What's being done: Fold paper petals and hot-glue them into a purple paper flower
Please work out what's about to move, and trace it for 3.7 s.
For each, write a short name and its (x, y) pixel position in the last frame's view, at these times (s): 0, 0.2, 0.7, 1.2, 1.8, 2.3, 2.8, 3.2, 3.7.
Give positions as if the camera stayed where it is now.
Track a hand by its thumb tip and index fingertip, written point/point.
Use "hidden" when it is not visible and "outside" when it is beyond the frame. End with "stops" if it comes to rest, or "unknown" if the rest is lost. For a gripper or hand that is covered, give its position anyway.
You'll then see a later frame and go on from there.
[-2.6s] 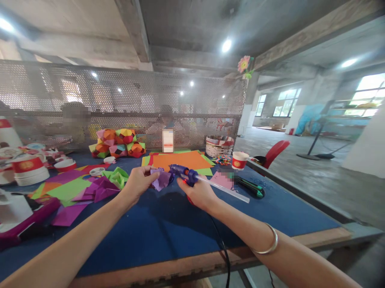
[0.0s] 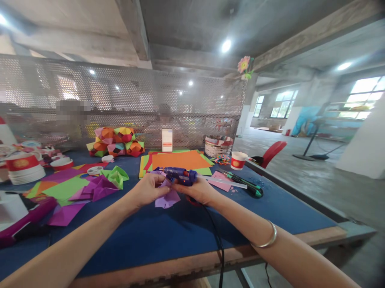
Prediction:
purple paper flower: (167, 193) (167, 194) (167, 194) (167, 186) (168, 184) (166, 181) (169, 184) (169, 185) (158, 177)
blue hot glue gun: (181, 176) (180, 178) (179, 179) (187, 170) (186, 174) (189, 172) (187, 172) (186, 173) (190, 170)
left hand: (173, 190)/(170, 193) (171, 192)/(171, 194) (171, 193)/(169, 195) (171, 184)/(169, 189) (169, 188)/(174, 191) (167, 179)/(170, 178) (170, 185)/(173, 182) (169, 180)/(171, 182) (149, 169)/(150, 169)
right hand: (171, 187)/(174, 187) (172, 188)/(174, 188) (174, 188)/(175, 190) (172, 183)/(179, 184) (177, 187)/(179, 186) (172, 179)/(179, 182) unknown

